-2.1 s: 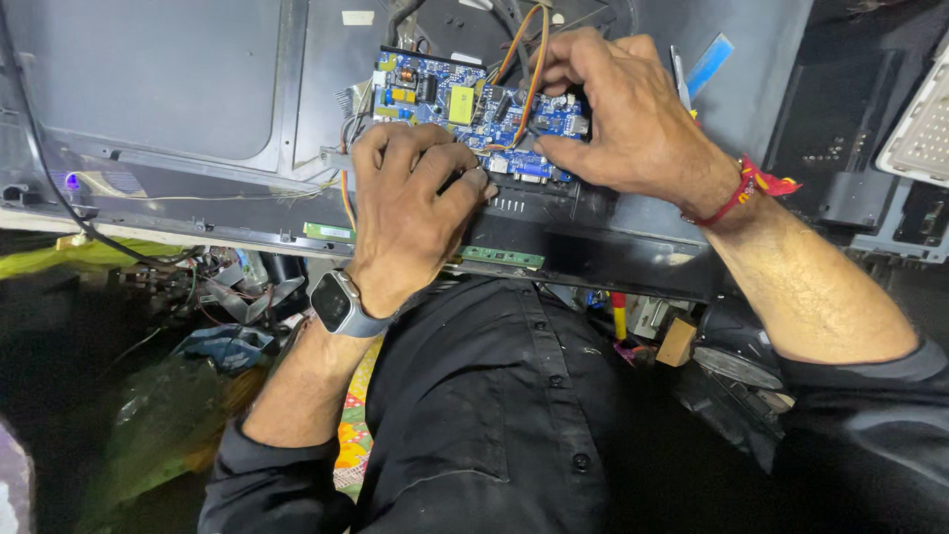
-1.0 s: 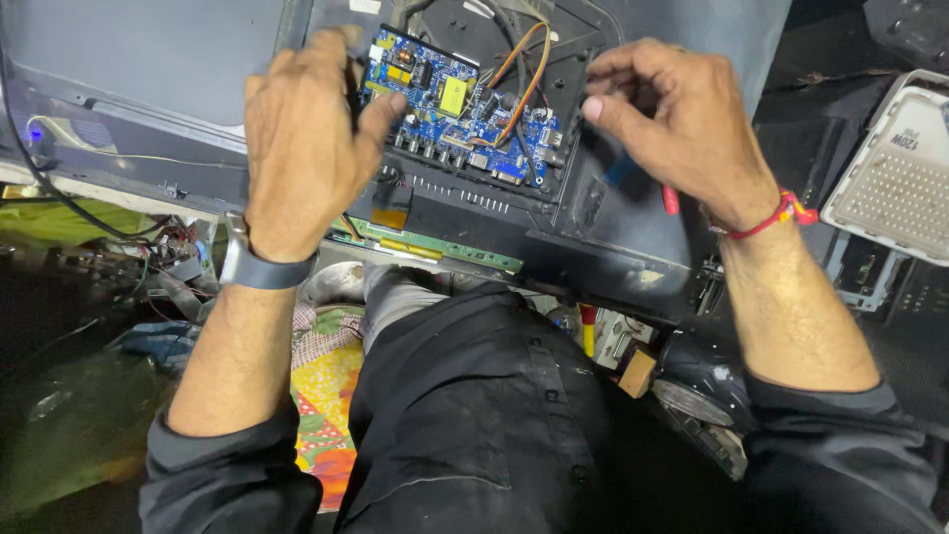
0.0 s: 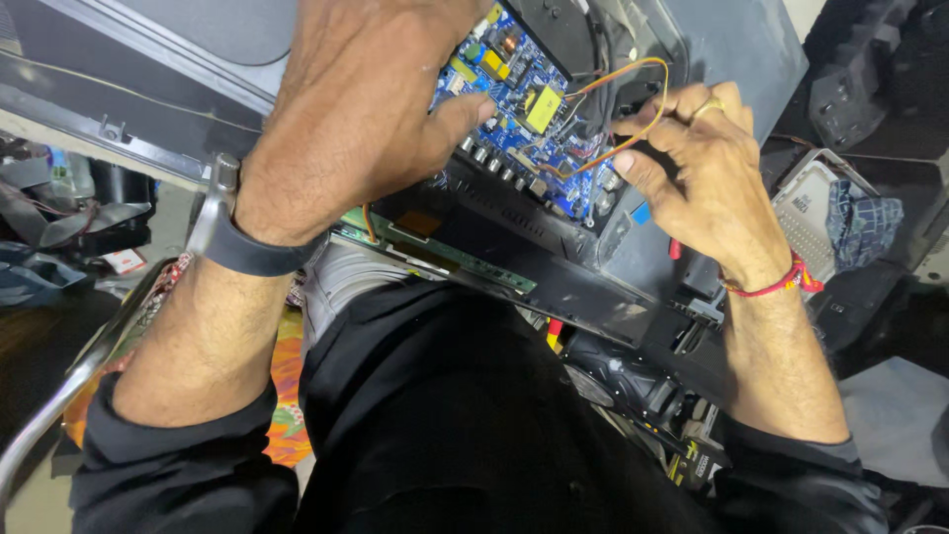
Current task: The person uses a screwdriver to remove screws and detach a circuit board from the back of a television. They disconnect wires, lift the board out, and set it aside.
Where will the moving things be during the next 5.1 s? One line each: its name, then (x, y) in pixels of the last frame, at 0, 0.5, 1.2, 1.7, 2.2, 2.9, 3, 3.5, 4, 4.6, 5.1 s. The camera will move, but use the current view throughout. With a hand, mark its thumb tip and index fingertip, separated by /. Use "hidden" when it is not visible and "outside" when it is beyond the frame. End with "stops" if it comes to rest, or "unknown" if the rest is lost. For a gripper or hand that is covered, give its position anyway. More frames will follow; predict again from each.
blue circuit board: (541, 122) (537, 124) (502, 136) (511, 134) (487, 127) (495, 149) stops
black perforated port bracket: (630, 126) (651, 129) (613, 158) (613, 158) (613, 158) (586, 162) (586, 159) (574, 162) (567, 163) (567, 159) (545, 163)
left hand: (479, 99)/(472, 25) (500, 137)/(472, 37) (434, 142)/(414, 45) (468, 124)/(484, 46) (453, 128)/(538, 55) (462, 132)/(577, 78) (462, 135)/(586, 70) (459, 142)/(581, 57) (465, 144)/(570, 88) (458, 157)/(558, 76) (422, 104)/(461, 38)
right hand: (621, 168)/(624, 131) (642, 145)/(654, 119) (670, 232)/(679, 228) (645, 269)/(653, 267) (527, 292)/(537, 284) (522, 243)/(536, 233) (520, 243)/(534, 234) (507, 243)/(530, 234) (503, 243)/(530, 233) (506, 240)/(540, 230) (536, 255)/(549, 241)

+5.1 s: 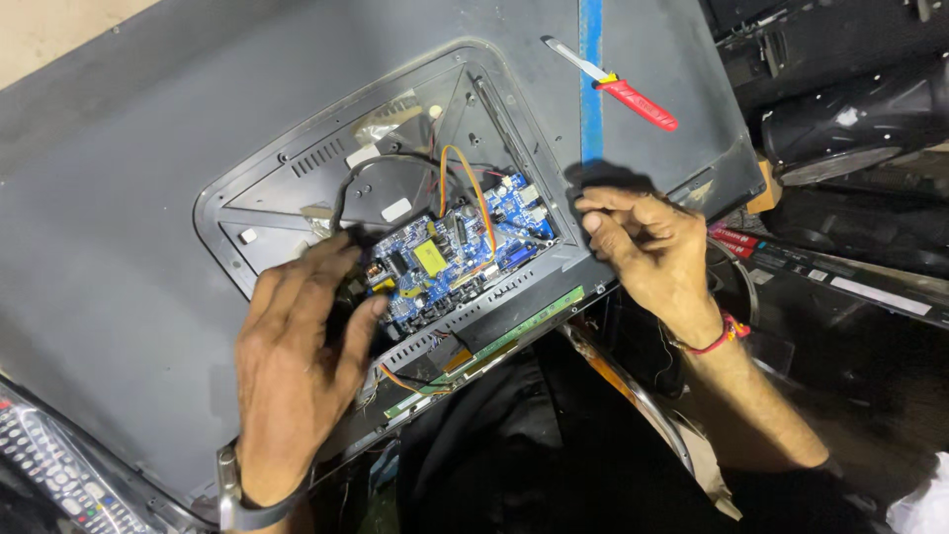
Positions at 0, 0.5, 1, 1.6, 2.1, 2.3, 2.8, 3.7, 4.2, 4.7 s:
blue circuit board: (452, 255) (445, 265) (434, 277) (437, 275) (445, 271) (445, 271) (459, 252) (465, 234) (460, 239) (447, 247)
left hand: (387, 301)/(357, 250) (383, 325)/(355, 285) (372, 336)/(346, 297) (378, 336)/(348, 297) (383, 331)/(353, 293) (383, 328)/(353, 290) (396, 316)/(366, 273) (402, 309)/(376, 256) (400, 311)/(374, 260) (369, 298)/(345, 261)
right hand: (587, 222)/(584, 200) (558, 220)/(569, 209) (550, 228)/(574, 220) (554, 226)/(578, 218) (561, 224)/(584, 213) (560, 223)/(584, 214) (569, 219)/(558, 184) (710, 147)/(672, 132) (795, 211)/(744, 213) (727, 246)/(654, 250)

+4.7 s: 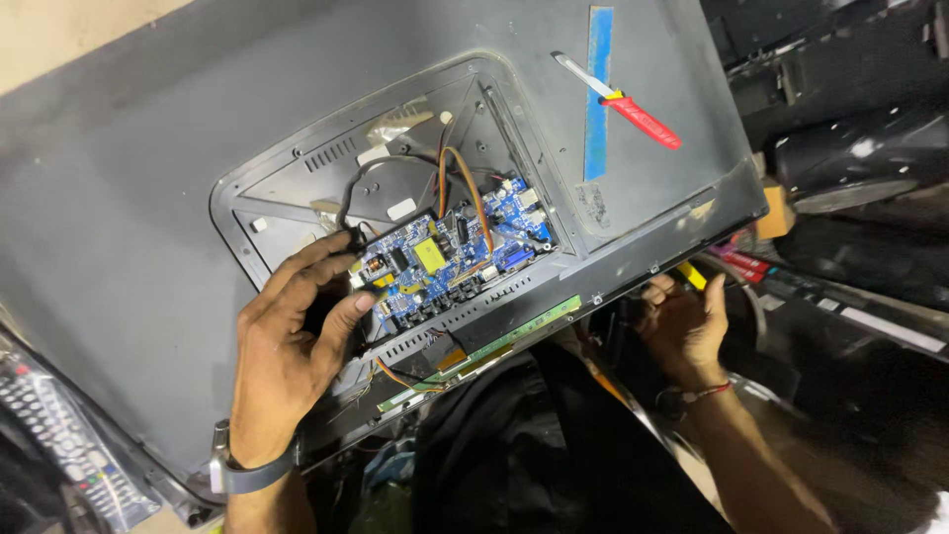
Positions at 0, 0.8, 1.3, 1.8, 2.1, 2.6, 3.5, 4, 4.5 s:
red-handled knife: (618, 101) (618, 101) (618, 101) (616, 110) (595, 192) (564, 196) (565, 205) (561, 210) (562, 217)
black perforated port bracket: (519, 166) (519, 166) (519, 166) (519, 166) (507, 167) (494, 170) (502, 167) stops
left hand: (370, 297)/(350, 259) (384, 266)/(361, 270) (463, 260)/(446, 250) (508, 241)/(487, 234) (519, 237)/(495, 221) (504, 241)/(490, 221) (505, 244)/(500, 218) (511, 240)/(506, 214) (516, 243)/(507, 216)
right hand: (729, 268)/(657, 269) (625, 302)/(604, 296) (710, 311)/(691, 291) (607, 133)/(620, 105) (592, 198)/(569, 184) (552, 197)/(523, 193) (552, 216)/(525, 204) (548, 224)/(522, 201) (550, 243)/(529, 207)

